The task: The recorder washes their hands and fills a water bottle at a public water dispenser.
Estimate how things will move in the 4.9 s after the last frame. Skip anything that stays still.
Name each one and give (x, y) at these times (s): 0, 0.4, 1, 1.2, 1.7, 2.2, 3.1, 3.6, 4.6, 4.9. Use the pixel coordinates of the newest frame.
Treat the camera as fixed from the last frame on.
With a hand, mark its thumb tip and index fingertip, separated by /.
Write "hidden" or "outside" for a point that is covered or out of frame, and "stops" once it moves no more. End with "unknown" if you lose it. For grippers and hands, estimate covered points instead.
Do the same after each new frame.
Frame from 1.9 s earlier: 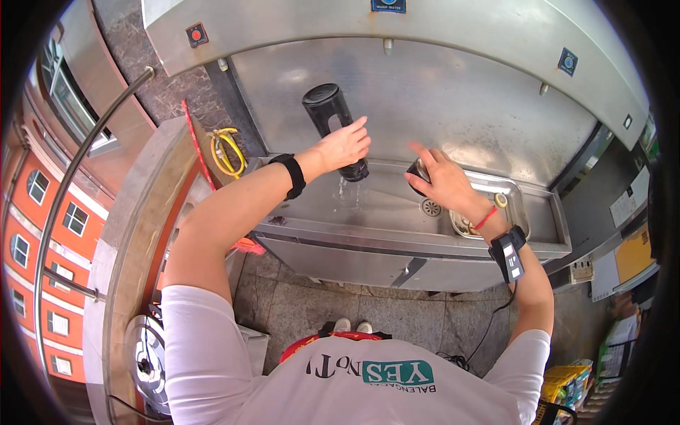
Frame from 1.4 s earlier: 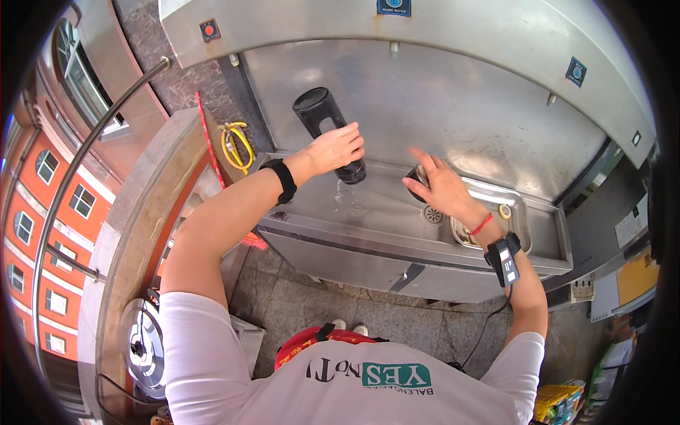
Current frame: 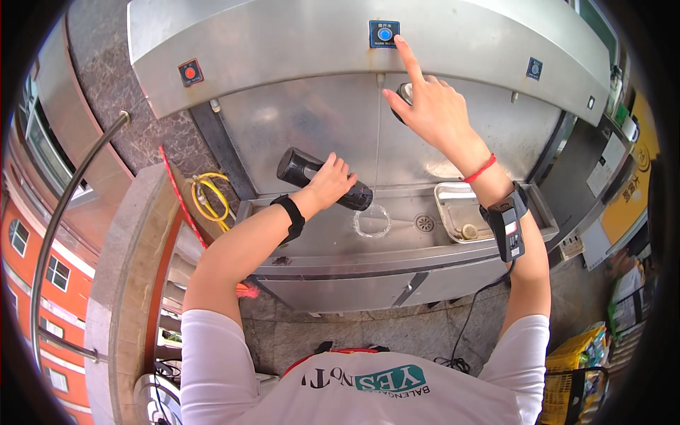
black water bottle: (324, 180) (340, 192) (338, 195) (350, 196) (358, 206) (378, 187) (378, 183) (356, 188) (340, 157) (318, 166)
round black and steel bottle lid: (405, 102) (423, 153) (429, 190) (427, 197) (424, 229) (433, 186) (413, 101) (443, 190) (437, 260) (423, 259)
left hand: (331, 194)/(350, 173) (344, 212)/(360, 184) (349, 214)/(353, 182) (352, 215)/(375, 187) (371, 210)/(360, 177) (390, 193)/(369, 162) (396, 181)/(375, 156) (367, 201)/(367, 162) (346, 181)/(364, 180) (323, 191)/(343, 189)
right hand: (391, 94)/(400, 41) (411, 144)/(423, 95) (418, 184)/(429, 138) (414, 192)/(425, 148) (413, 221)/(432, 181) (426, 179)/(428, 137) (404, 89)/(401, 43) (436, 179)/(442, 137) (427, 250)/(436, 222) (413, 253)/(421, 227)

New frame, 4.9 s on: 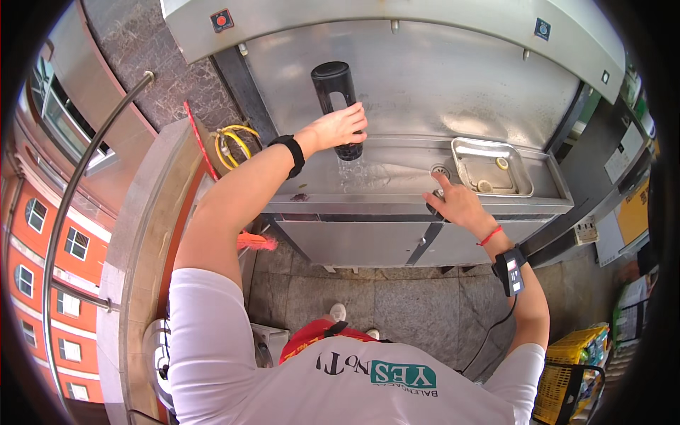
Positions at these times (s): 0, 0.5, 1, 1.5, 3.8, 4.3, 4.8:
black water bottle: (339, 109) (287, 119) (272, 123) (269, 118) (263, 134) (276, 148) (250, 133)
round black and steel bottle lid: (438, 204) (386, 183) (356, 174) (354, 167) (381, 182) (371, 187) (371, 187)
left hand: (344, 133)/(363, 131) (300, 140)/(318, 134) (283, 144)/(299, 138) (277, 140)/(294, 134) (272, 155)/(255, 121) (288, 154)/(265, 130) (259, 116)/(218, 83)
right hand: (428, 196)/(437, 174) (373, 176)/(386, 156) (343, 167)/(357, 151) (341, 162)/(354, 145) (371, 183)/(366, 169) (361, 187)/(356, 171) (360, 188)/(357, 172)

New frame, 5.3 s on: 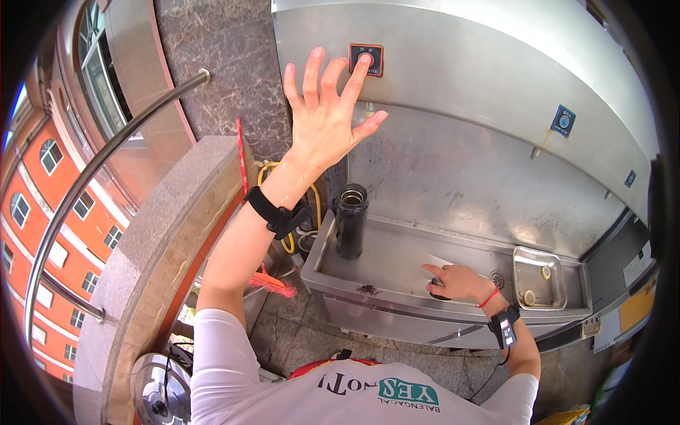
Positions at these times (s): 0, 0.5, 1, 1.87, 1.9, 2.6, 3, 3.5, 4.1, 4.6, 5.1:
round black and steel bottle lid: (439, 288) (442, 293) (443, 296) (438, 289) (439, 289) (457, 278) (445, 284) (433, 282) (415, 291) (406, 294) (397, 300)
left hand: (383, 113)/(369, 63) (348, 221)/(306, 167) (353, 238)/(314, 199) (361, 241)/(327, 199) (361, 241)/(328, 199) (306, 281)/(279, 249) (306, 295)/(299, 273) (287, 316)/(282, 310) (282, 349)/(279, 343) (282, 359)/(280, 353) (280, 366)/(278, 361)
right hand: (429, 288)/(427, 267) (433, 293)/(430, 271) (434, 296)/(432, 274) (430, 288)/(430, 265) (430, 288)/(430, 265) (470, 255)/(451, 260) (446, 268)/(442, 266) (420, 284)/(432, 252) (394, 306)/(408, 252) (387, 313)/(402, 256) (379, 326)/(396, 269)

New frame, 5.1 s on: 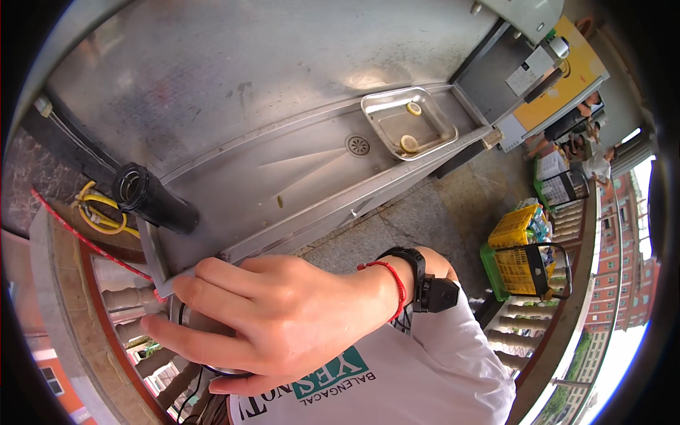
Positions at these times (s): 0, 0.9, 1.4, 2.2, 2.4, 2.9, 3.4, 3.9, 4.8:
round black and steel bottle lid: (212, 336) (280, 209) (276, 218) (280, 218) (281, 216) (282, 216) (272, 217) (265, 219) (266, 224)
left hand: (242, 352)/(238, 349) (104, 342)/(128, 346) (99, 407)/(127, 405) (188, 304)/(207, 300) (169, 305)/(188, 305) (256, 325)/(263, 323) (230, 297)/(234, 294) (204, 289)/(212, 286) (107, 397)/(105, 380)
right hand: (228, 367)/(165, 318) (265, 201)/(255, 170) (261, 210)/(248, 180) (263, 211)/(252, 177) (264, 208)/(251, 176) (264, 206)/(253, 169) (252, 209)/(240, 170) (246, 211)/(231, 173) (247, 215)/(235, 176)

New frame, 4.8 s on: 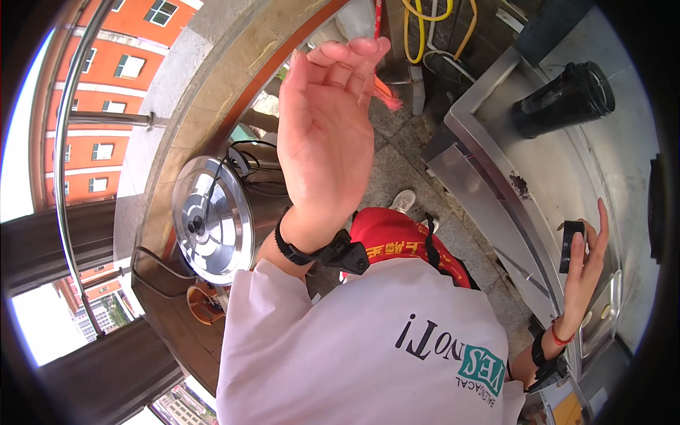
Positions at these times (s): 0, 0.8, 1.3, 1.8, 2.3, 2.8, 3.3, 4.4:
round black and steel bottle lid: (573, 246) (572, 248) (571, 254) (567, 252) (570, 245) (566, 238) (562, 234) (561, 246)
left hand: (290, 62)/(345, 56) (298, 38)/(382, 22) (422, 99)/(461, 111) (474, 209)/(477, 215) (466, 189)/(472, 200) (484, 183)/(491, 196) (405, 143)/(407, 155) (474, 148)/(474, 158)
right hand: (584, 231)/(601, 203) (582, 234)/(601, 205) (582, 240)/(601, 212) (570, 241)/(600, 214) (572, 232)/(600, 207) (566, 226)/(595, 201) (560, 224)/(586, 202) (565, 237)/(586, 224)

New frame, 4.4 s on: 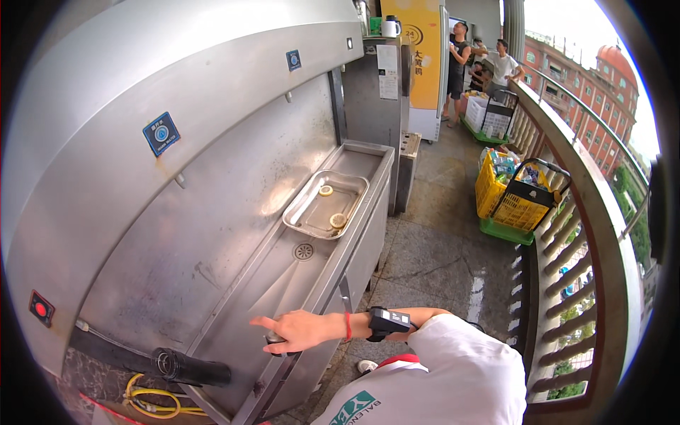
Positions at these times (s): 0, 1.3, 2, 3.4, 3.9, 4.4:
round black and steel bottle lid: (278, 342) (267, 356) (265, 360) (266, 371) stops
left hand: (268, 382)/(275, 381) (260, 395)/(265, 393) (248, 419)/(252, 417) outside stops
right hand: (267, 349)/(255, 321) (260, 369)/(245, 345) (257, 371)/(245, 347) (260, 377)/(241, 357) (261, 374)/(244, 356) (257, 376)/(248, 366)

